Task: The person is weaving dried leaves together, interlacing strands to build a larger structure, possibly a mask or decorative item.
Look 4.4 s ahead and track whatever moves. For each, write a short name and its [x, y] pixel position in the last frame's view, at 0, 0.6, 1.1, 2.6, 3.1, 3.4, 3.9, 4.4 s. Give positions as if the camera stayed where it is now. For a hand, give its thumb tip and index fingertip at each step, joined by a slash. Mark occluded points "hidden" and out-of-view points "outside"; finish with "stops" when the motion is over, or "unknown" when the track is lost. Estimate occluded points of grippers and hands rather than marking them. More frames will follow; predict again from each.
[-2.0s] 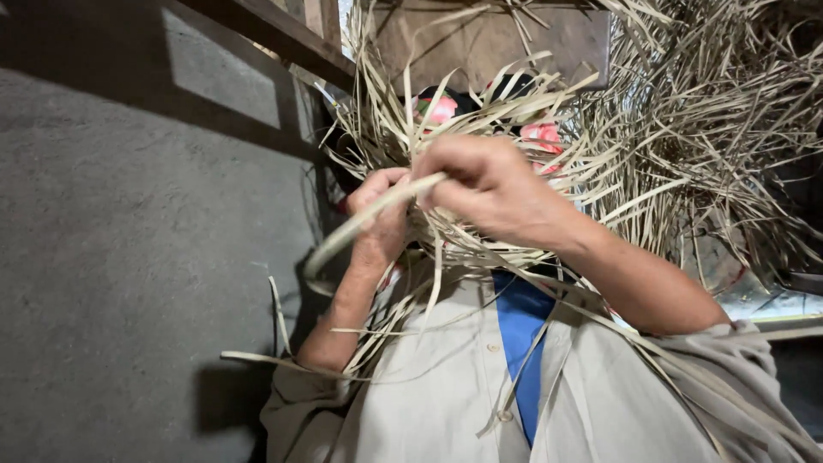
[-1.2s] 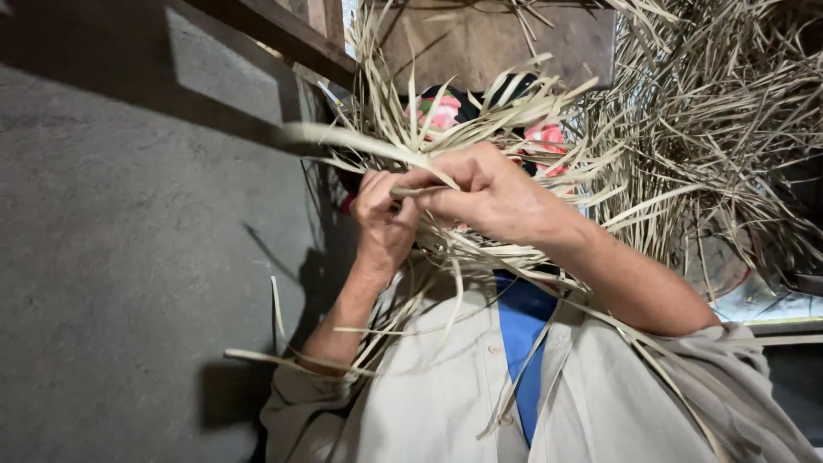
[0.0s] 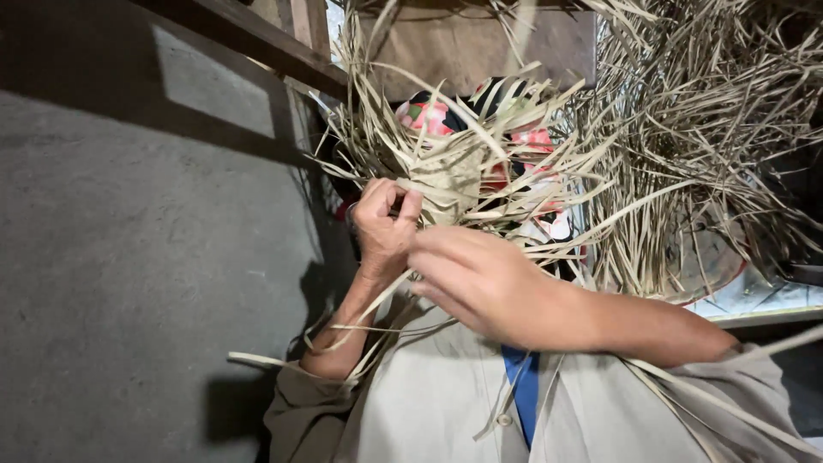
left hand: [415, 187]/[406, 210] [290, 128]/[294, 132] [422, 206]/[415, 168] [384, 175]/[382, 170] [401, 178]/[389, 183] [397, 185]/[393, 186] [396, 195]/[396, 196] [404, 189]/[403, 180]
right hand: [413, 286]/[406, 263] [465, 240]/[465, 242] [457, 235]/[460, 233] [432, 249]/[414, 228] [422, 201]/[426, 197] [423, 219]/[419, 215] [390, 191]/[390, 186] [404, 166]/[385, 165]

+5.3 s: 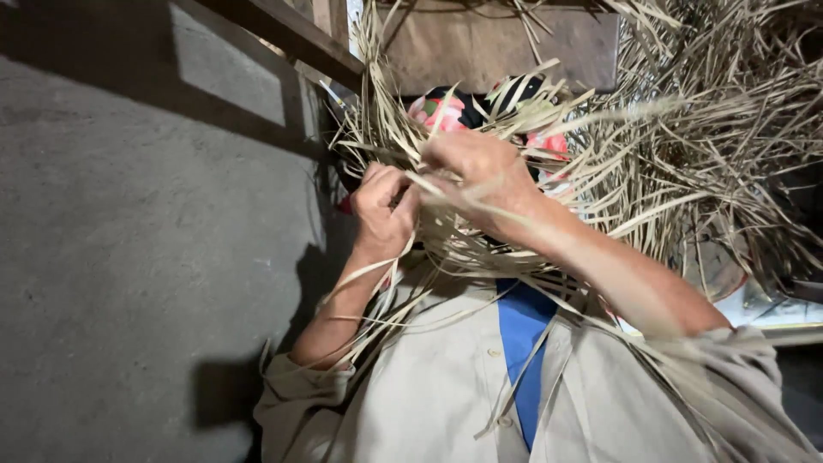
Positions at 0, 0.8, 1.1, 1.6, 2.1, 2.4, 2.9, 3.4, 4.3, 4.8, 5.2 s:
partly woven dried leaf piece: [455, 183] [455, 173] [456, 173] [458, 169] [461, 180] [459, 183] [457, 184] [448, 198] [452, 197] stops
left hand: [416, 181]/[414, 192] [416, 162]/[420, 187] [433, 173]/[430, 191] [412, 180]/[424, 206] [412, 238]/[392, 173] [422, 246]/[409, 252] [434, 196]/[408, 188] [420, 194]/[415, 199] [427, 184]/[404, 174] [404, 176]/[374, 163] [354, 206]/[351, 204]
right hand: [416, 184]/[434, 170] [457, 249]/[446, 230] [429, 262]/[451, 175] [419, 270]/[426, 232] [466, 246]/[467, 226] [456, 248]/[462, 235] [454, 254]/[455, 239] [421, 175]/[413, 165] [422, 179]/[415, 183] [418, 180]/[411, 184] [427, 173]/[423, 175]

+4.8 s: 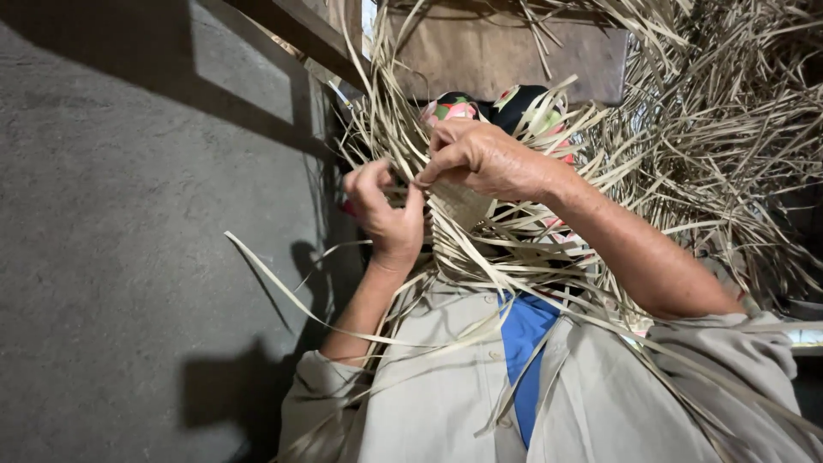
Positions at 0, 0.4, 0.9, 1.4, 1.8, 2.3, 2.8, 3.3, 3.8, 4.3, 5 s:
partly woven dried leaf piece: [463, 201] [464, 201] [465, 197] [464, 204] [463, 200] [468, 199] [471, 191] [466, 183] [469, 183] [470, 182] [473, 192]
left hand: [415, 179]/[386, 163] [364, 206]/[360, 203] [426, 184]/[428, 188] [431, 185]/[429, 184] [430, 184]/[430, 185] [436, 185]/[434, 188] [437, 177]/[440, 178] [431, 179]/[432, 173] [437, 183]/[437, 189] [435, 174]/[432, 195] [347, 116]/[359, 129]
right hand: [429, 182]/[423, 186] [439, 176]/[434, 178] [446, 165]/[425, 149] [427, 182]/[439, 170] [425, 178]/[418, 178] [428, 179]/[422, 177] [458, 204]/[456, 194] [457, 204]/[457, 206] [453, 193]/[425, 177] [473, 214]/[473, 203] [470, 246]/[476, 246]

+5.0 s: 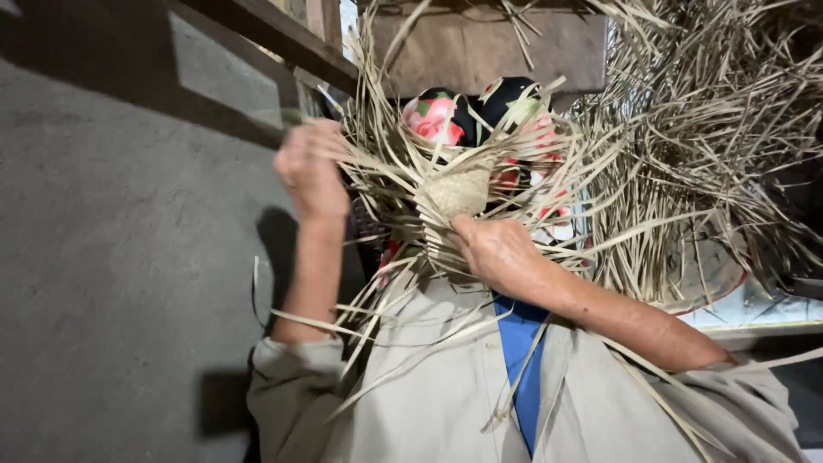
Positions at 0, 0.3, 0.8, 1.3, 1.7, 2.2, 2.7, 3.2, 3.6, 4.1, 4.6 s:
partly woven dried leaf piece: [455, 188] [455, 185] [460, 168] [452, 175] [450, 172] [457, 171] [453, 172] [451, 167] [449, 169] [443, 175] [447, 179]
left hand: [325, 120]/[338, 132] [425, 187]/[419, 190] [424, 178]/[417, 182] [438, 193]/[430, 195] [438, 196]/[429, 202] [438, 198]/[432, 202] [417, 193]/[392, 171] [422, 191]/[422, 189] [422, 191]/[422, 187] [428, 188]/[426, 184] [431, 180]/[417, 180]
right hand: [457, 242]/[463, 241] [432, 237]/[463, 243] [455, 230]/[462, 222] [429, 179]/[427, 177] [419, 195]/[425, 181] [450, 185]/[461, 185] [443, 200]/[436, 201] [439, 193]/[429, 189] [444, 196]/[434, 189] [414, 177]/[410, 181] [408, 173]/[399, 173]

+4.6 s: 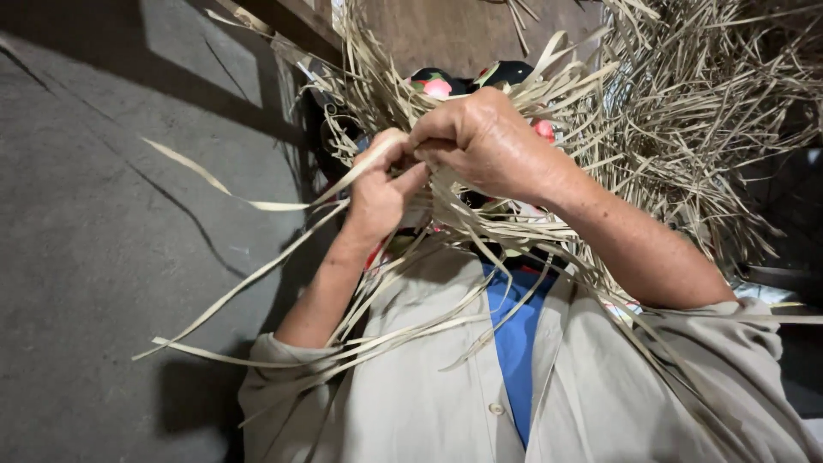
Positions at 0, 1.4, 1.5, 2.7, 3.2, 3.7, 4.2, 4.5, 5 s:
partly woven dried leaf piece: [453, 161] [471, 161] [470, 162] [464, 162] [471, 163] [465, 174] [459, 173] [466, 150] [487, 147]
left hand: [434, 162]/[418, 161] [443, 177]/[445, 175] [448, 183]/[450, 179] [438, 176]/[435, 184] [437, 181]/[429, 193] [433, 162]/[419, 188] [426, 173]/[420, 182] [439, 183]/[425, 194] [460, 186]/[451, 197]
right hand: [414, 153]/[405, 153] [452, 214]/[443, 209] [463, 174]/[435, 160] [458, 201]/[464, 199] [534, 258]/[627, 165] [462, 248]/[470, 243] [438, 250]/[458, 233] [461, 195]/[463, 186] [465, 213]/[467, 198]

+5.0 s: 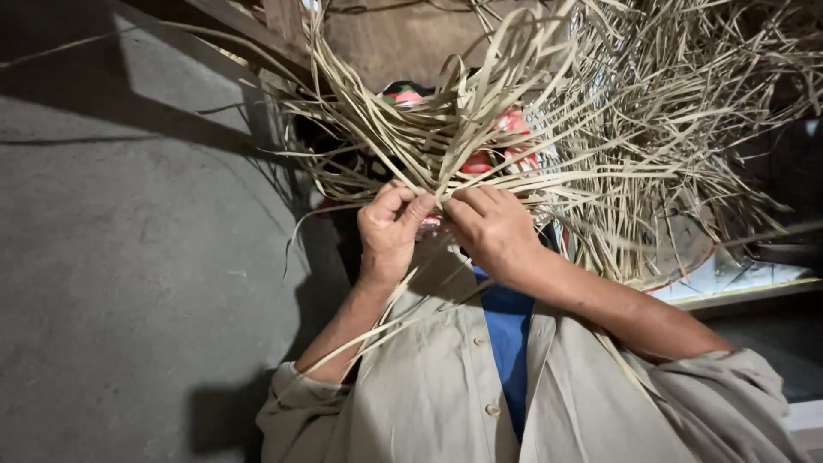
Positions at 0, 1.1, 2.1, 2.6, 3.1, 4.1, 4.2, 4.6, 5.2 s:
partly woven dried leaf piece: [457, 154] [458, 158] [451, 158] [446, 154] stops
left hand: [434, 194]/[428, 205] [426, 189]/[429, 203] [424, 198]/[419, 204] [428, 203]/[425, 197] [431, 201]/[427, 199] [406, 189]/[414, 203] [419, 197]/[419, 200] stops
right hand: [443, 220]/[443, 204] [426, 305]/[426, 304] [433, 205]/[435, 210] [440, 196]/[437, 184] [418, 198]/[421, 186] [417, 214]/[423, 209] [414, 224]/[419, 216] [432, 221]/[433, 214] [435, 195]/[412, 184]

